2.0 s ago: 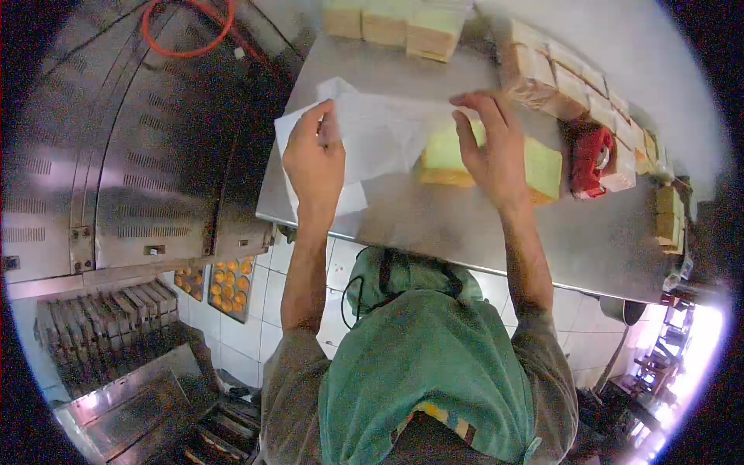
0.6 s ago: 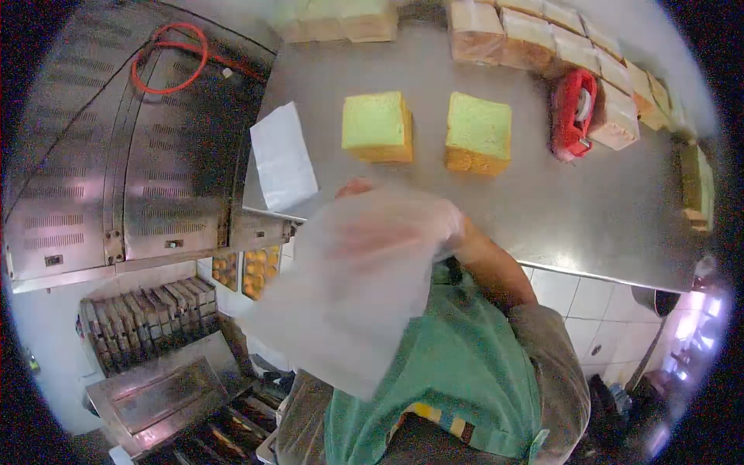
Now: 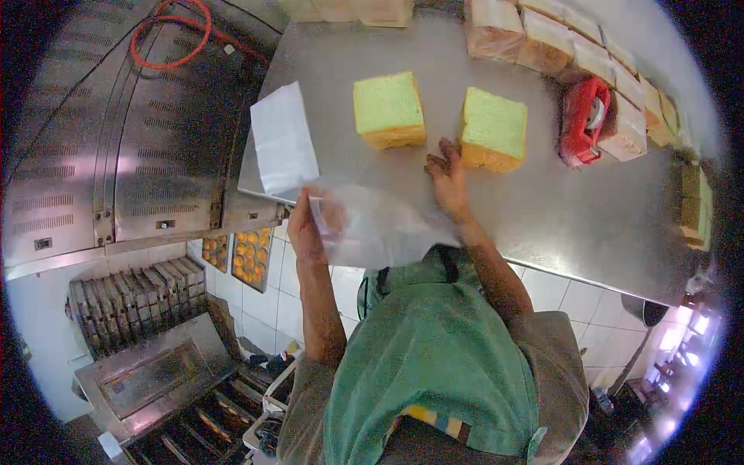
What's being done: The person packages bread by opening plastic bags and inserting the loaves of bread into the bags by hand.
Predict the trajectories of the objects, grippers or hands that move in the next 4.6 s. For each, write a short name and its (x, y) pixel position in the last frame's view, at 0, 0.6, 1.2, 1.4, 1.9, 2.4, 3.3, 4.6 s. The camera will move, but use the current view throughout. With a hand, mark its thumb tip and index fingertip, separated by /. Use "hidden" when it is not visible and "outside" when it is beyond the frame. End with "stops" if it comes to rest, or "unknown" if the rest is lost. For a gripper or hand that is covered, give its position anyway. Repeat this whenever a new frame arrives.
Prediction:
clear plastic bag: (381, 227) (411, 257) (371, 257) (387, 234) (379, 43) (396, 70) (393, 122) (400, 105)
left hand: (300, 192)/(321, 191) (331, 158)/(353, 149) (347, 170)/(358, 171) (336, 160)/(348, 161) (350, 91)/(363, 93) (346, 122)/(359, 118) (352, 132)/(363, 128) (360, 116)/(354, 109)
right hand: (432, 163)/(438, 146) (418, 149)/(392, 156) (448, 178)/(433, 183) (453, 141)/(436, 139) (431, 73)/(417, 74) (438, 108)/(427, 114) (432, 119)/(427, 113) (426, 104)/(440, 100)

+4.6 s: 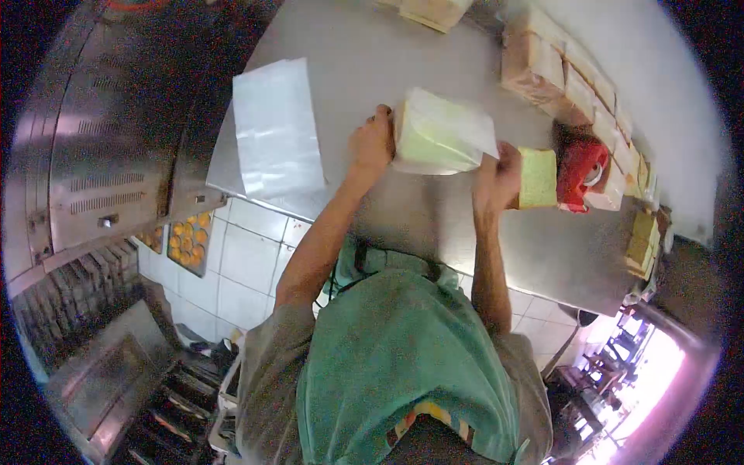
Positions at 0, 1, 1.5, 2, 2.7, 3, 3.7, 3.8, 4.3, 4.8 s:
clear plastic bag: (445, 133) (478, 138) (400, 148) (388, 157) (383, 130) (390, 129) (404, 149) (391, 155) (407, 176) (415, 185)
green sliced bread loaf: (436, 135) (467, 131) (395, 145) (387, 155) (383, 131) (393, 131) (400, 156) (391, 162) (406, 181) (416, 181)
left hand: (388, 126)/(382, 115) (462, 128)/(453, 115) (346, 116)/(356, 112) (346, 118)/(346, 109) (341, 140)/(324, 100) (337, 124)/(326, 83) (357, 189)/(354, 178) (351, 166)/(342, 164) (366, 160)/(355, 144) (374, 131)/(379, 118)
right hand: (482, 147)/(491, 143) (504, 153)/(487, 130) (414, 155)/(408, 143) (428, 119)/(427, 107) (441, 137)/(449, 104) (439, 142)/(439, 110) (442, 192)/(444, 179) (442, 197)/(444, 190) (452, 165)/(460, 152) (465, 140)/(466, 135)

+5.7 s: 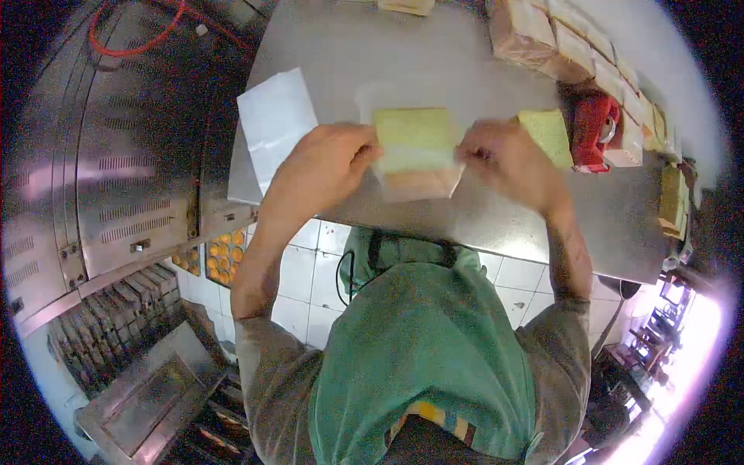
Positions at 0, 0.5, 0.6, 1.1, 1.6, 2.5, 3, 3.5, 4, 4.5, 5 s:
clear plastic bag: (414, 149) (420, 160) (420, 161) (420, 161) (359, 55) outside (307, 3) stops
green sliced bread loaf: (414, 146) (419, 166) (419, 167) (419, 167) (361, 58) (313, 0) (309, 6) stops
clear plastic bag: hidden hidden hidden hidden hidden hidden (283, 133) (295, 135) (375, 138) (487, 184) (503, 203)
left hand: (381, 162)/(372, 158) (372, 185)/(361, 159) (371, 155)/(352, 119) (340, 118)/(332, 103) (310, 86)/(323, 77) (291, 19)/(310, 18) (243, 198)/(238, 190) (291, 193)/(278, 181) (409, 176)/(382, 153) (483, 210)/(451, 184) (484, 214)/(476, 212)
right hand: (469, 170)/(467, 164) (478, 187)/(478, 170) (477, 148)/(483, 129) (491, 131)/(486, 120) (414, 93)/(402, 91) (415, 169)/(418, 163) (299, 184)/(296, 171) (326, 188)/(324, 179) (405, 153)/(399, 161) (511, 202)/(500, 202) (492, 202)/(487, 198)

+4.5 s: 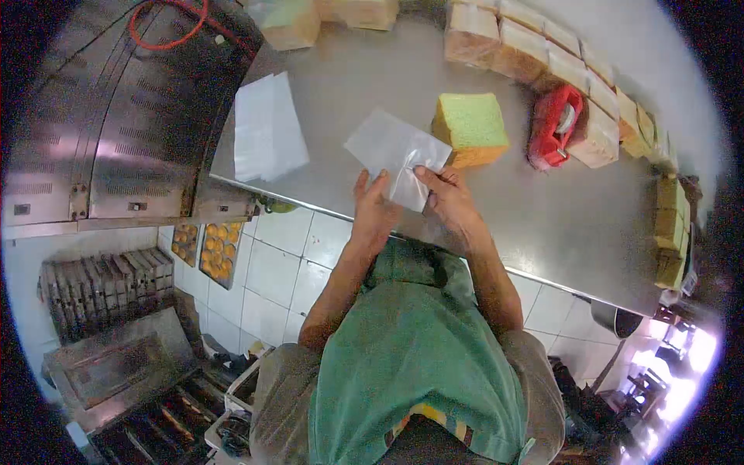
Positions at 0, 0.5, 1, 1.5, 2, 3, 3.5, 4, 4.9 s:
clear plastic bag: (398, 157) (410, 172) (384, 131) (405, 141) (431, 124) (403, 141) (370, 127) (367, 215) (433, 253)
left hand: (387, 177)/(374, 164) (387, 181)/(385, 183) (361, 149)/(328, 118) (390, 143)/(383, 120) (391, 121)/(387, 104) (308, 109)/(312, 112) (271, 103)/(279, 109) (334, 163)/(358, 157) (361, 155)/(381, 155)
right hand: (418, 171)/(411, 174) (391, 167)/(394, 168) (417, 159)/(424, 152) (438, 139)/(434, 129) (415, 168)/(414, 155) (522, 151)/(442, 95) (458, 151)/(436, 124) (462, 176)/(450, 179) (497, 172)/(488, 170)

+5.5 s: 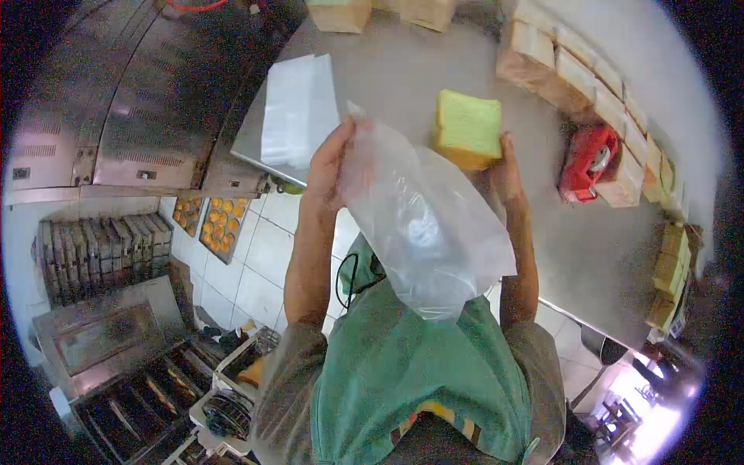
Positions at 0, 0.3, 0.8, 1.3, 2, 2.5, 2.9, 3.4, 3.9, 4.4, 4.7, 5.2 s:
clear plastic bag: (424, 221) (398, 186) (373, 213) (431, 162) (456, 85) (454, 95) (472, 112) (457, 114) (450, 119) (452, 122) (458, 112) (456, 101)
left hand: (343, 121)/(367, 121) (357, 45)/(377, 41) (366, 101)/(385, 107) (387, 104)/(399, 108) (416, 128)/(426, 123) (417, 149)/(417, 134) (420, 126)/(425, 124) (415, 130)/(409, 115) (419, 157)/(412, 139) (412, 140)/(410, 128) (412, 107)/(403, 92) (405, 69)/(405, 60)
right hand: (510, 133)/(486, 126) (483, 61)/(460, 52) (472, 154)/(462, 142) (517, 120)/(503, 114) (498, 129)/(488, 134) (498, 144)/(490, 139) (486, 147)/(483, 138) (485, 149)/(484, 143) (484, 155)/(480, 148) (482, 151)/(489, 145) (515, 122)/(519, 113) (529, 103)/(525, 101)

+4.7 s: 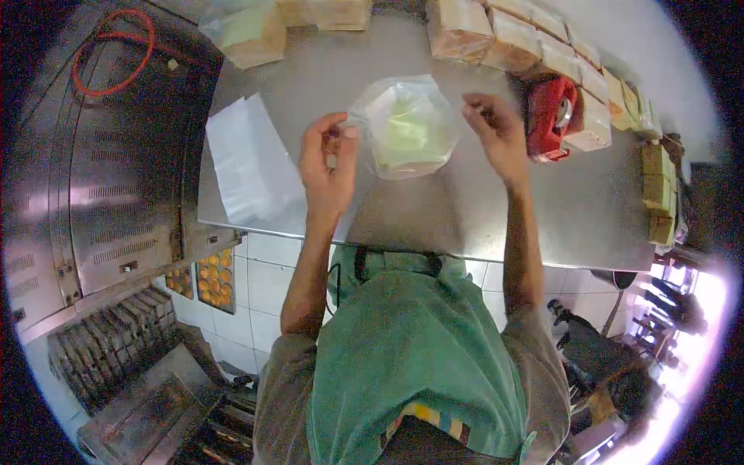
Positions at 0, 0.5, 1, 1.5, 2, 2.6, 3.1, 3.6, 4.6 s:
green sliced bread loaf: (410, 135) (410, 135) (410, 135) (410, 135) (410, 135) (405, 133) (443, 137) (420, 166) (407, 162)
clear plastic bag: (406, 126) (401, 119) (402, 119) (418, 130) (414, 133) (401, 128) (449, 138) (424, 168) (406, 164)
left hand: (357, 137)/(342, 122) (337, 102)/(334, 91) (381, 176)/(375, 169) (382, 181)/(374, 176) (377, 179)/(372, 172) (380, 180)/(373, 172) (425, 150)/(418, 130) (382, 140)/(379, 130) (394, 129)/(391, 125)
right hand: (468, 115)/(469, 102) (477, 89)/(473, 87) (441, 171)/(447, 164) (437, 178)/(437, 169) (440, 200)/(447, 194) (363, 149)/(379, 103) (461, 147)/(484, 124) (458, 161)/(445, 149) (432, 119)/(430, 109)

